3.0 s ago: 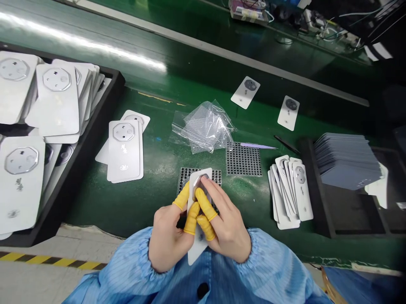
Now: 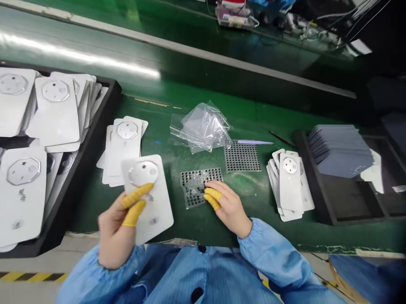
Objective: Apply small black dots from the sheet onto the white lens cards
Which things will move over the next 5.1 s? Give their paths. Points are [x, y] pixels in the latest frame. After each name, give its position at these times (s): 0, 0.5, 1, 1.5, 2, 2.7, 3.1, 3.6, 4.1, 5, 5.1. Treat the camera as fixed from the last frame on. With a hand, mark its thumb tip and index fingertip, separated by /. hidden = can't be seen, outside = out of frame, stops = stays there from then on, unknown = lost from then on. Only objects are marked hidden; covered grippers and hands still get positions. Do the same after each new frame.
clear sheet of black dots: [200, 187] [200, 189] [197, 186] [195, 193] [195, 193] [195, 193] [198, 187] [201, 183] [198, 189] [204, 184] [204, 184]
white lens card: [148, 197] [192, 212] [188, 211] [150, 205] [190, 203] [194, 201] [159, 210] [183, 217] [180, 213] [181, 208] [181, 207]
left hand: [146, 197]/[146, 186] [196, 207]/[201, 202] [188, 207]/[197, 204] [154, 202]/[121, 178] [198, 216]/[188, 188] [191, 211]/[165, 180] [164, 204]/[165, 194] [189, 211]/[194, 202] [181, 211]/[185, 203] [187, 216]/[186, 199] [186, 215]/[187, 204]
right hand: [209, 199]/[204, 192] [209, 207]/[203, 198] [199, 199]/[193, 196] [205, 194]/[199, 189] [200, 218]/[193, 201] [206, 212]/[200, 190] [204, 203]/[196, 191] [201, 208]/[188, 204] [201, 195]/[197, 194] [189, 216]/[182, 200] [189, 216]/[180, 198]

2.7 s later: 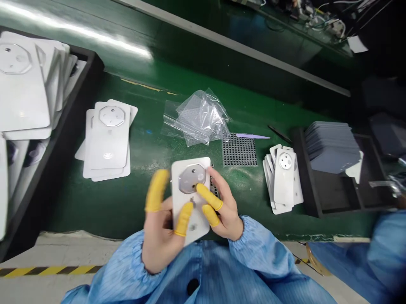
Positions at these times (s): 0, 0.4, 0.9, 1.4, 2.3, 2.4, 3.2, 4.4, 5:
clear sheet of black dots: [213, 186] [194, 181] [198, 177] [195, 183] [201, 178] stops
white lens card: [192, 198] [153, 206] [180, 213] [176, 210] [185, 206] [184, 205] [222, 219] [277, 184] [280, 182]
stack of white lens cards: [282, 179] [282, 179] [282, 179] [282, 179] [282, 179] [282, 179] [282, 179] [282, 169] [312, 177]
left hand: [187, 207]/[159, 174] [158, 199]/[159, 188] [185, 206]/[190, 197] [176, 205]/[181, 197] [183, 212]/[182, 195] [182, 211]/[183, 200] [220, 223]/[221, 205] unknown
right hand: [203, 208]/[199, 186] [200, 197]/[193, 185] [197, 203]/[184, 200] [198, 189]/[193, 188] [186, 213]/[178, 196] [185, 212]/[176, 194] [228, 201]/[234, 180] [285, 186]/[287, 177] [333, 196]/[325, 169]

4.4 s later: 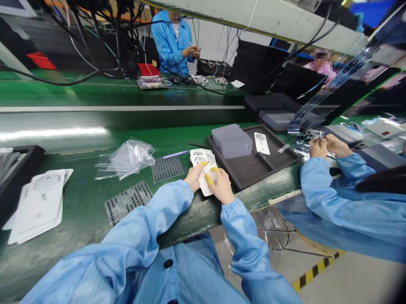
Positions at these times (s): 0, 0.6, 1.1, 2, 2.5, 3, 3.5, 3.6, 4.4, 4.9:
clear sheet of black dots: [129, 203] [129, 203] [129, 203] [129, 203] [122, 202] [116, 195] [112, 203] [114, 205] [99, 209] [110, 190]
white lens card: [208, 179] [211, 176] [213, 174] [210, 169] stops
white lens card: [40, 199] [40, 199] [40, 199] [40, 199] [30, 194] [70, 203] [114, 212] [116, 215] [95, 219] [78, 224]
stack of white lens cards: [204, 166] [206, 161] [211, 176] [207, 171] stops
right hand: [209, 177]/[211, 170] [212, 166]/[212, 153] [212, 165]/[214, 162] [215, 168]/[219, 162] [125, 216]/[118, 210] [125, 216]/[109, 203] [114, 207]/[104, 207] [115, 208]/[104, 208] [124, 202]/[117, 199] [120, 201]/[111, 199]

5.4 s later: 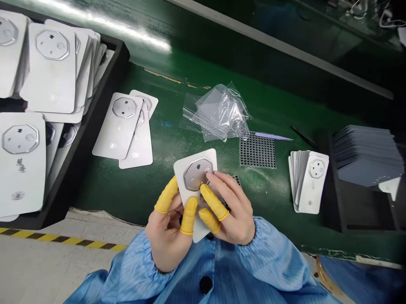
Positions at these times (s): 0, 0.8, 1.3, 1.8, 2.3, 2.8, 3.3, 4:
clear sheet of black dots: [235, 182] [235, 182] [235, 182] [235, 182] [218, 204] [221, 192] [222, 194] [229, 194]
white lens card: [200, 194] [204, 192] [208, 197] [201, 203] [148, 182] [202, 214] [200, 215] [164, 191]
left hand: [198, 204]/[182, 182] [200, 207]/[196, 190] [201, 193]/[191, 170] [209, 198]/[209, 193] [155, 175]/[146, 169] [216, 201]/[217, 195] [202, 199]/[208, 203] [167, 179]/[134, 146]
right hand: [206, 208]/[201, 192] [208, 210]/[204, 187] [225, 194]/[236, 169] [216, 202]/[223, 183] [216, 206]/[214, 190] [219, 205]/[217, 194] [217, 200]/[212, 191] [231, 185]/[229, 181]

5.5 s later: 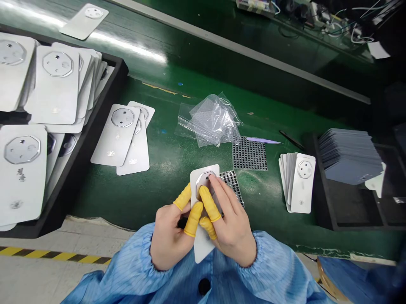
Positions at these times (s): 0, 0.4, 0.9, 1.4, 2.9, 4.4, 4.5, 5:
white lens card: [205, 212] [208, 204] [190, 186] [190, 185] [217, 208] [221, 209] [226, 208] [307, 180]
left hand: [199, 211]/[206, 207] [204, 190]/[203, 172] [182, 176]/[174, 164] [178, 177]/[170, 164] [211, 213]/[216, 193] [215, 204]/[213, 197] [217, 203]/[216, 194] [194, 196]/[194, 176]
right hand: [206, 217]/[203, 190] [223, 195]/[219, 176] [255, 176]/[256, 165] [253, 190]/[251, 180] [219, 222]/[214, 192] [217, 206]/[222, 179] [219, 203]/[226, 182] [308, 167]/[327, 157]

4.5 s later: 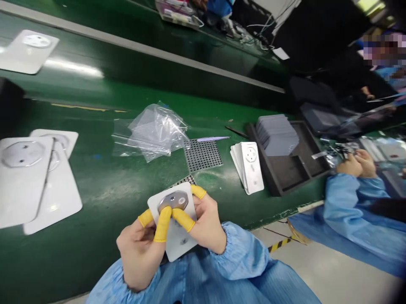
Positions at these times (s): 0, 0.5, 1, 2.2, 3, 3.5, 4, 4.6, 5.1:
clear sheet of black dots: [186, 182] [186, 182] [170, 201] [168, 209] [149, 199] stops
white lens card: [174, 220] [255, 163] [252, 166] [252, 166] hidden hidden hidden hidden hidden
white lens card: [27, 51] [27, 51] [27, 51] [27, 51] [27, 51] [71, 40] [93, 155] [169, 226] [164, 221]
left hand: [173, 216]/[171, 207] [152, 217]/[145, 196] [159, 210]/[157, 199] [163, 207]/[158, 195] [101, 114]/[90, 98] [92, 31]/[78, 22] [119, 133]/[100, 118] [185, 231]/[169, 202] [179, 228]/[164, 198]
right hand: [168, 217]/[177, 191] [252, 152]/[263, 141] [175, 213]/[165, 205] [171, 200]/[165, 199] unknown

